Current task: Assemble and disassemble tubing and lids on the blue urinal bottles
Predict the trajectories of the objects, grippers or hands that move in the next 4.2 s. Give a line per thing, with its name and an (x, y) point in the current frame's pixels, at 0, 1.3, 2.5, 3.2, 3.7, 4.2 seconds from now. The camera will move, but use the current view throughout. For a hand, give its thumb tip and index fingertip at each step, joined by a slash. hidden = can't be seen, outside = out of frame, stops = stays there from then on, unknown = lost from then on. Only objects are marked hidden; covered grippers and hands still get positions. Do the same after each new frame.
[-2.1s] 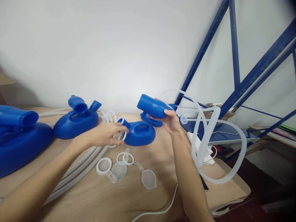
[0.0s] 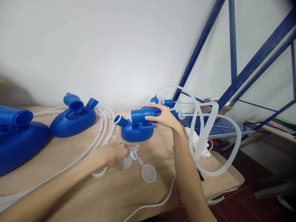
blue receiver cup with hook: (143, 115) (134, 116) (124, 122) (126, 126) (124, 128) (122, 134)
white plastic ring: (130, 116) (118, 116) hidden hidden hidden hidden
translucent lid with strap: (125, 161) (114, 116) (107, 116) (109, 122) (106, 124) (104, 129)
left hand: (118, 166)/(128, 154) (114, 106)/(119, 101) (110, 111)/(114, 105) (115, 118)/(124, 111) (115, 121)/(120, 116) (117, 124)/(121, 125)
right hand: (144, 118)/(144, 107) (136, 119)/(136, 109) (119, 127)/(118, 112) (126, 116)/(125, 110) (127, 119)/(120, 105) (126, 125)/(120, 120)

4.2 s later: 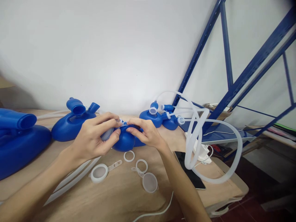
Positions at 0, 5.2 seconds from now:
blue receiver cup with hook: (123, 139) (164, 132)
translucent lid with strap: (107, 133) (156, 129)
long translucent corrugated tube: (78, 172) (73, 164)
left hand: (118, 128)/(122, 129) (94, 117)/(98, 116)
right hand: (127, 130)/(121, 125) (134, 126)/(136, 124)

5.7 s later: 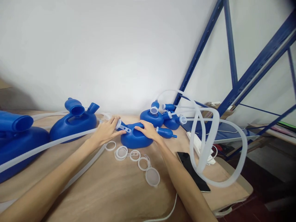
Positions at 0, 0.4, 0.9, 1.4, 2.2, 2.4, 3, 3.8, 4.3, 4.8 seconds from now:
long translucent corrugated tube: (49, 145) (52, 147) (54, 139) (54, 126) (50, 119) (51, 119) (56, 123) (59, 122) (61, 126) (64, 125)
left hand: (126, 129)/(120, 118) (124, 125)/(119, 119) (124, 122)/(120, 119) (127, 124)/(124, 121) (130, 122)/(126, 117) (126, 121)/(127, 122) (127, 123)/(125, 124) stops
right hand: (134, 126)/(136, 125) (134, 126)/(136, 124) (134, 126)/(136, 125) (131, 120)/(137, 130) (131, 119)/(133, 128) (128, 118)/(129, 124) (127, 125)/(129, 125) stops

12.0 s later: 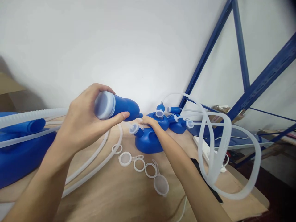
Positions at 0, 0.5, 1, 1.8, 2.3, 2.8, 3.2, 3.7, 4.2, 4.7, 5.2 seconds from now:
blue receiver cup with hook: (123, 108) (124, 106) (121, 104) (124, 111) (115, 107) (104, 101) (110, 104) (114, 110) (123, 116) (123, 113) (124, 114)
translucent lid with strap: (105, 105) (108, 104) (99, 103) (103, 119) (91, 109) (75, 102) (83, 105) (88, 114) (103, 129) (104, 121) (106, 122)
long translucent corrugated tube: (42, 113) (50, 107) (49, 107) (48, 106) (45, 112) (41, 114) (45, 113) (48, 109) (53, 106) stops
left hand: (126, 113)/(116, 96) (127, 109)/(116, 94) (126, 113)/(111, 91) (129, 123)/(119, 103) (124, 118)/(110, 94) (116, 110)/(95, 85) (121, 113)/(100, 90) (127, 123)/(107, 97) (130, 133)/(116, 114) (131, 128)/(115, 104) (128, 128)/(116, 107)
right hand: (139, 124)/(139, 120) (147, 104)/(148, 105) unknown

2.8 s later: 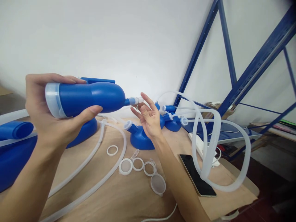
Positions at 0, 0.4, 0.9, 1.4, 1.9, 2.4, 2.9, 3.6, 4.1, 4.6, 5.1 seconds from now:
blue receiver cup with hook: (89, 99) (95, 102) (100, 108) (111, 115) (111, 111) (113, 113) (113, 108) (104, 102) (107, 105) (109, 105) (107, 103)
translucent lid with strap: (54, 100) (63, 103) (71, 113) (89, 128) (90, 120) (93, 121) (93, 115) (80, 106) (83, 108) (86, 109) (83, 106)
long translucent corrugated tube: (16, 115) (21, 114) (23, 109) (31, 106) (34, 105) (34, 105) (44, 108) (41, 111) (41, 110) (42, 110) (41, 113)
left hand: (103, 108)/(76, 82) (108, 111)/(82, 87) (116, 121)/(90, 94) (120, 131)/(102, 112) (121, 127)/(101, 102) (119, 127)/(103, 105) (121, 121)/(103, 98) (112, 110)/(89, 92) (114, 113)/(92, 93) (116, 114)/(93, 94) (116, 110)/(93, 92)
right hand: (136, 106)/(139, 93) (135, 108)/(136, 97) (136, 110)/(132, 100) (136, 112)/(131, 104) (137, 107)/(133, 98) (133, 112)/(128, 106) (134, 108)/(132, 94) (131, 108)/(135, 90) (135, 109)/(135, 91) (134, 108)/(134, 93) (135, 108)/(138, 93)

